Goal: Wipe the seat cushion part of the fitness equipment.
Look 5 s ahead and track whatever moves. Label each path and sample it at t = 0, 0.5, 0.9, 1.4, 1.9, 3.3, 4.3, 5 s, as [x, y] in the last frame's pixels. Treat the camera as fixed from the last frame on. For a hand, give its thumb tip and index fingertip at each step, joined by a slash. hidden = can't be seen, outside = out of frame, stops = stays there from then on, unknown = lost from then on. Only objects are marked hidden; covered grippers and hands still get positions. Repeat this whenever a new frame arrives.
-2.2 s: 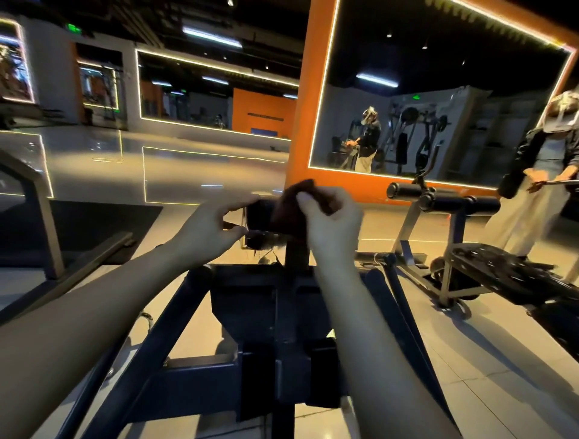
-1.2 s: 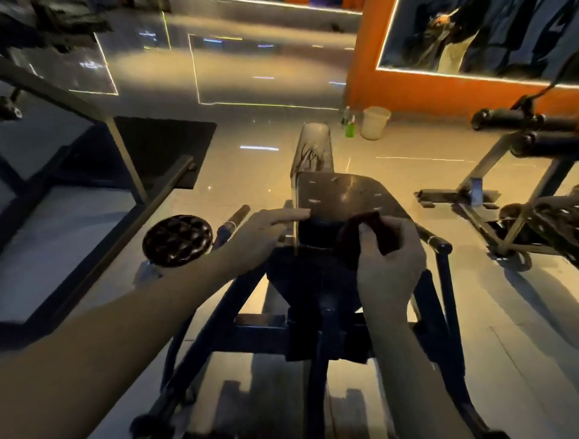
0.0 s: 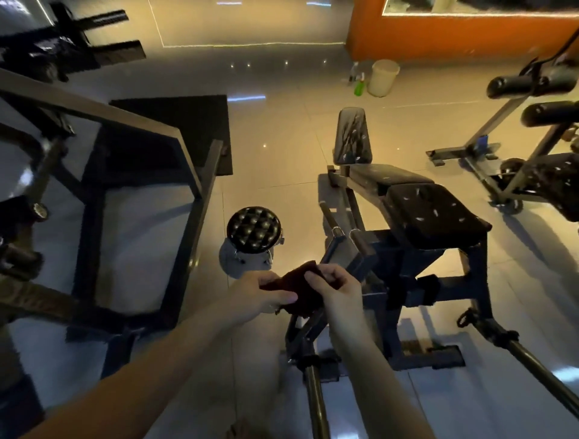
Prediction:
dark red cleaning cloth: [299, 289] [300, 223] [332, 152] [386, 155] [370, 189] [399, 228] [392, 217] [397, 223]
left hand: [299, 295]/[290, 292] [292, 225]/[291, 224] [330, 147]/[324, 156] [386, 145]/[382, 155] [379, 175]/[384, 174] [380, 200]/[395, 189] stops
right hand: [309, 275]/[309, 275] [314, 216]/[312, 213] [343, 145]/[343, 146] [399, 153]/[402, 158] [379, 192]/[384, 194] [404, 223]/[406, 228] [398, 212]/[400, 212] [403, 217]/[405, 219]

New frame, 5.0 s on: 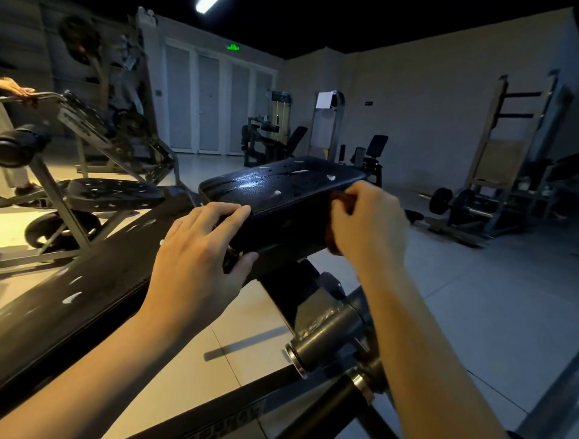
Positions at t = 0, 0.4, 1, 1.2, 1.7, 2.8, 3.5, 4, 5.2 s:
dark red cleaning cloth: [337, 215] [282, 243] [321, 229] [350, 213] [363, 210] [352, 222] [317, 228] [358, 220] [301, 222]
left hand: [251, 257]/[242, 209] [251, 249]/[243, 208] [240, 246]/[243, 210] [242, 246]/[244, 210] [237, 228]/[243, 211] [237, 229]/[243, 209] stops
right hand: [338, 194]/[338, 196] [278, 222]/[280, 217] [320, 208]/[323, 205] [350, 196]/[354, 193] [363, 192]/[366, 191] [352, 199]/[357, 198] [314, 210]/[317, 210] [359, 200]/[365, 198] [303, 204]/[313, 199]

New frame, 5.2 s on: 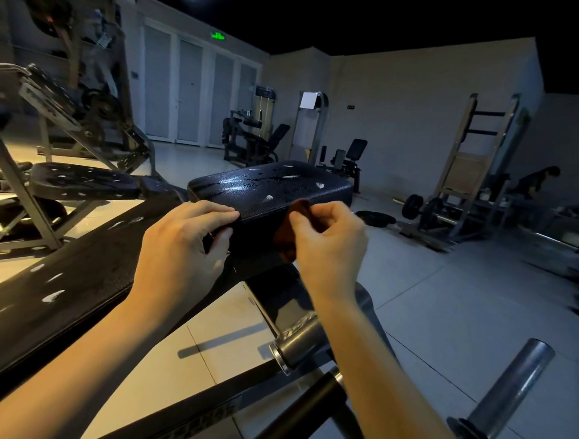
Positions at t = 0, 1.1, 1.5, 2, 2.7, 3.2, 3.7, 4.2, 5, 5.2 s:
dark red cleaning cloth: [292, 228] [367, 212] [317, 217] [246, 256] [223, 231] [222, 192] [235, 185] [247, 189] [218, 162] [239, 165]
left hand: [226, 232]/[235, 216] [216, 238]/[236, 210] [215, 240]/[238, 213] [214, 243]/[233, 216] [229, 228]/[232, 212] [237, 171]/[235, 166] [253, 189]/[247, 181] [260, 197]/[257, 193] [231, 166]/[220, 163] [253, 172]/[241, 170]
right hand: [295, 211]/[304, 206] [378, 195]/[387, 193] [314, 216]/[321, 214] [263, 235]/[273, 229] [292, 223]/[257, 228] [344, 180]/[350, 181] [340, 172]/[355, 173] [340, 178]/[354, 174] [341, 191]/[352, 178] [339, 196]/[353, 178]

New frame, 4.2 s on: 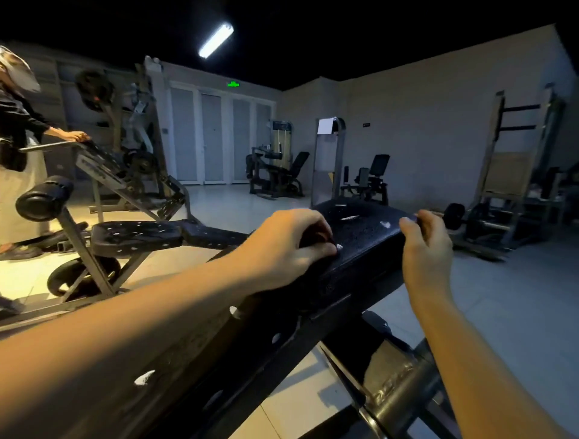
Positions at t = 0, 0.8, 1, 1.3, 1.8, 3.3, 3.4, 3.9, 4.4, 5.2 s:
dark red cleaning cloth: [315, 240] [271, 210] [295, 213] [289, 216] [311, 222] [300, 205] [300, 199] [309, 202] [278, 210] [278, 224]
left hand: [330, 248]/[325, 242] [284, 212]/[273, 211] [310, 218]/[297, 217] [302, 218]/[292, 216] [325, 227]/[318, 223] [312, 209]/[301, 209] [309, 205]/[298, 204] [321, 207]/[309, 208] [289, 213]/[279, 212] [293, 227]/[287, 223]
right hand: [406, 214]/[417, 206] [409, 227]/[415, 210] [407, 232]/[416, 211] [403, 230]/[414, 208] stops

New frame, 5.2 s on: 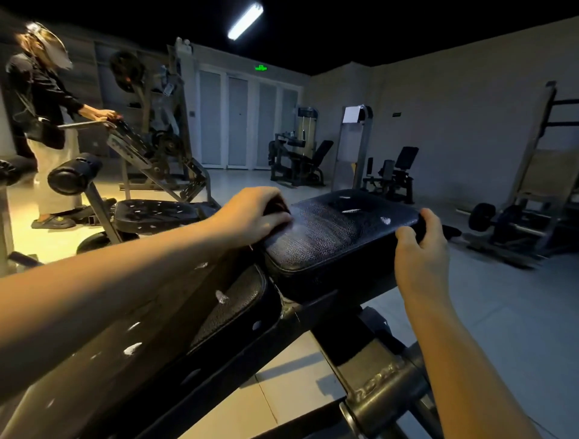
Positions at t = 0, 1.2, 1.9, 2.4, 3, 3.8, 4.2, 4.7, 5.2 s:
dark red cleaning cloth: [275, 213] [331, 207] [298, 195] [296, 197] [285, 197] [347, 214] [361, 206] [364, 206] [348, 207]
left hand: [290, 216]/[285, 212] [350, 219]/[342, 215] [312, 200]/[301, 198] [312, 205]/[305, 204] [307, 202]/[292, 202] [362, 226]/[357, 221] [375, 219]/[362, 215] [377, 218]/[369, 214] [364, 219]/[357, 216]

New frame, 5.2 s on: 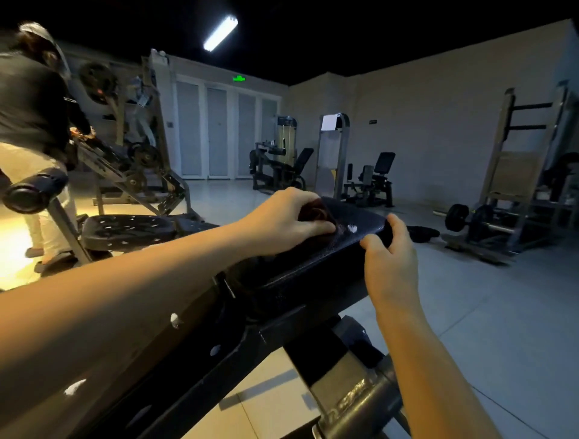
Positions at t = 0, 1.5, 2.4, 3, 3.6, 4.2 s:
dark red cleaning cloth: [314, 216] [330, 205] [322, 216] [271, 196] [289, 208] [284, 197]
left hand: [331, 228]/[325, 225] [347, 216]/[337, 214] [339, 227]/[329, 225] [286, 203]/[273, 205] [304, 214]/[287, 215] [297, 203]/[284, 205]
right hand: [369, 234]/[390, 210] [373, 247]/[388, 215] [375, 248]/[391, 214] [366, 246]/[388, 213] [376, 235]/[394, 208] [373, 244]/[390, 216]

